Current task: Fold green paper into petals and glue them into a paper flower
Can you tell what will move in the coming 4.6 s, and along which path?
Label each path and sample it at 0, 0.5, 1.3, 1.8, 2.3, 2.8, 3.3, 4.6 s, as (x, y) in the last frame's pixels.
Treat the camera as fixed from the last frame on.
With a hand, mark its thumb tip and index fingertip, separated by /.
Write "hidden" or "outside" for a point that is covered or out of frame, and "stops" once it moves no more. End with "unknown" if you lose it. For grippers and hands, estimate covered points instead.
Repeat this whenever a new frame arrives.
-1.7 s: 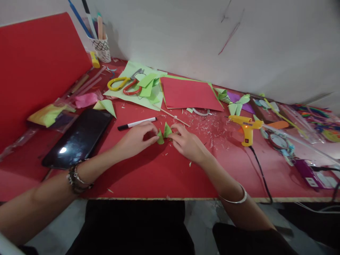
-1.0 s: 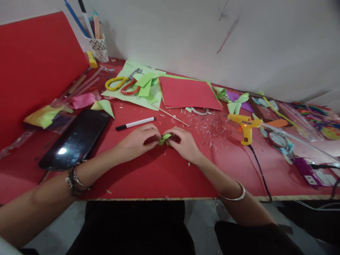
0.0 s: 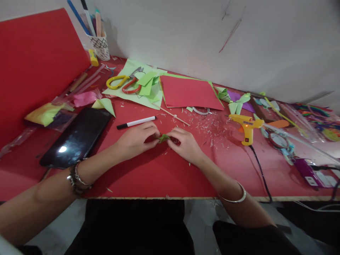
layered green paper flower: (165, 137) (165, 138) (165, 144) (164, 146) (164, 145) (164, 148) (163, 148) (166, 134)
left hand: (158, 140)/(157, 140) (159, 141)/(157, 139) (161, 148)/(162, 139) (162, 145)/(162, 142) (162, 145)/(162, 141) (162, 142)/(162, 141) (163, 142)/(165, 142) (156, 129)/(158, 132)
right hand: (169, 140)/(165, 142) (167, 142)/(164, 141) (164, 153)/(165, 144) (162, 155)/(168, 147) (160, 155)/(170, 149) (167, 143)/(173, 146) (171, 136)/(174, 143) (165, 143)/(163, 128)

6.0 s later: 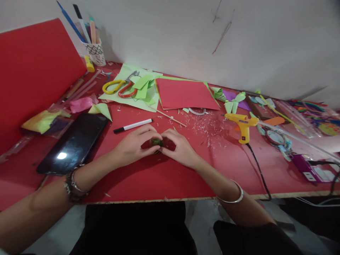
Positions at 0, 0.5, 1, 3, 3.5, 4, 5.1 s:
folded green paper petal: (155, 142) (157, 142) (157, 138) (153, 129) stops
left hand: (159, 146)/(162, 141) (154, 146)/(157, 138) (151, 139)/(157, 130) (150, 136)/(149, 134) (149, 137)/(151, 135) (148, 136)/(149, 133) (147, 134)/(149, 132)

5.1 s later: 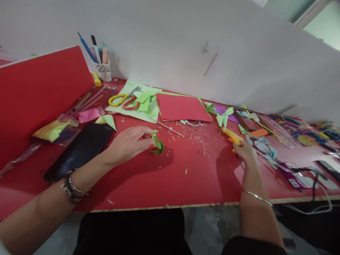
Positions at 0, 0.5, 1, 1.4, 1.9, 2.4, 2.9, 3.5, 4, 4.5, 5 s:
yellow hot glue gun: (234, 138) (237, 115) (187, 123) (184, 126) (183, 126) (183, 124) (183, 122) (184, 119) (183, 118) stops
right hand: (233, 143)/(235, 148) (230, 126)/(239, 120) (186, 140)/(196, 121) (187, 140)/(193, 122) (190, 138)/(193, 123) (190, 136)/(192, 122) (190, 133)/(193, 121) (190, 131)/(193, 118) (189, 129)/(193, 116) stops

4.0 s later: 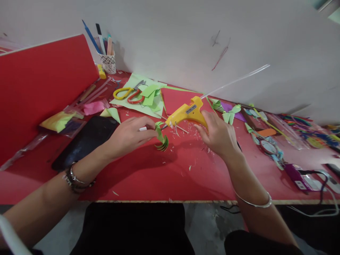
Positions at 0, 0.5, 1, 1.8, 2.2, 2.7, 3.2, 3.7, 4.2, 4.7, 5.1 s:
yellow hot glue gun: (190, 113) (189, 112) (189, 111) (240, 131) stops
layered green paper flower: (164, 145) (164, 145) (164, 145) (164, 145) (164, 145) (164, 145) (169, 139) (173, 136) (177, 134) (174, 136) (171, 140)
folded green paper petal: (159, 130) (159, 130) (159, 130) (159, 131) (157, 128) (155, 125) (155, 128) (164, 143) (165, 146) stops
left hand: (153, 133)/(157, 135) (153, 134)/(157, 137) (157, 134)/(155, 134) (155, 135)/(156, 138) (151, 132)/(154, 135) (149, 129)/(152, 130) (150, 131)/(153, 132) (160, 143)/(159, 145) (162, 147)/(162, 149) stops
right hand: (195, 125)/(199, 112) (194, 124)/(198, 110) (194, 124)/(198, 111) (237, 137)/(240, 137) (233, 139)/(237, 143) (178, 140)/(186, 145) (173, 142)/(171, 142) (175, 139)/(179, 140) (178, 136)/(173, 136) (175, 139)/(178, 146) (173, 143)/(178, 149)

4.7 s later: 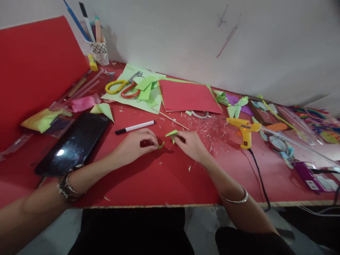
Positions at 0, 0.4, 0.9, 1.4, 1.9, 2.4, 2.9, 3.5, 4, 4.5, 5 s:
layered green paper flower: (172, 135) (168, 138) (166, 142) (167, 143) (167, 143) (166, 142) (166, 142) (166, 144) (167, 145) stops
right hand: (173, 137)/(177, 145) (171, 142)/(177, 148) (171, 146)/(177, 150) (171, 147)/(178, 151) (172, 148)/(178, 151) (168, 146)/(173, 144) (169, 146)/(172, 149) (171, 148)/(175, 152) (171, 148)/(176, 153) (170, 149)/(174, 154) (165, 152)/(174, 153)

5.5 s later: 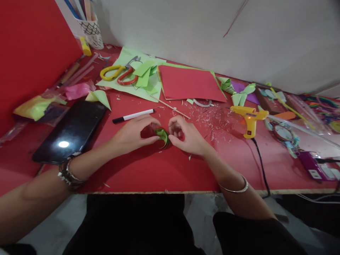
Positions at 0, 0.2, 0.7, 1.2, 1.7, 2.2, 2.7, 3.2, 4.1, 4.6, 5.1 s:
left hand: (160, 137)/(160, 130) (160, 137)/(160, 122) (157, 137)/(158, 126) (158, 138)/(159, 128) (158, 140)/(160, 130) (158, 139)/(159, 131) (158, 140)/(160, 131) (158, 140)/(161, 133) (159, 146)/(162, 127) (160, 146)/(161, 134) (160, 142)/(161, 138)
right hand: (169, 138)/(170, 130) (171, 137)/(168, 131) (170, 139)/(165, 137) (167, 143)/(164, 139) (167, 142)/(164, 140) (166, 143)/(164, 141) (163, 146)/(166, 139) (162, 144)/(171, 140) (163, 148)/(160, 126) (160, 150)/(161, 136) (159, 148)/(164, 139)

